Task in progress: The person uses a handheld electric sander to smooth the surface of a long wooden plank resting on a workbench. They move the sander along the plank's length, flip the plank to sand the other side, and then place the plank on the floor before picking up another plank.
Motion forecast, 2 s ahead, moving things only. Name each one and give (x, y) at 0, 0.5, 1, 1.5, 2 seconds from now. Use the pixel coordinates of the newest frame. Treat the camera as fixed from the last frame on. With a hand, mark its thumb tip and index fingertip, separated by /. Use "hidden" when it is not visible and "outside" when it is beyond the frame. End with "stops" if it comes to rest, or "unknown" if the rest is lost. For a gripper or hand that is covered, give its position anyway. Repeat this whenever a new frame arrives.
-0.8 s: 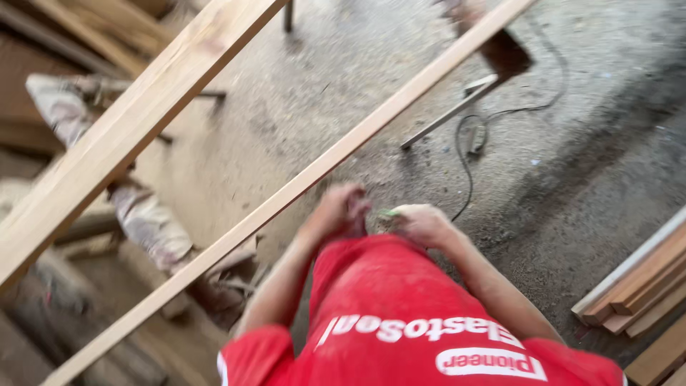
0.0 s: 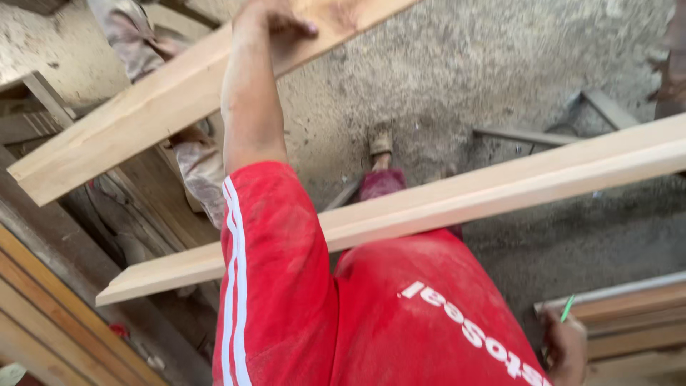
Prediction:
wide wooden plank: (284, 45) (304, 75) (347, 97) (359, 89) (370, 92)
green pen: (567, 309) (670, 212) (571, 98) (602, 50) (663, 136)
left hand: (315, 30)/(294, 8) (292, 74)/(297, 45) (320, 116)/(320, 90) (318, 126)/(323, 96) (359, 141)/(337, 101)
right hand: (544, 302)/(543, 313) outside/(666, 210) (561, 85)/(541, 81) (590, 44)/(574, 37) (661, 123)/(653, 107)

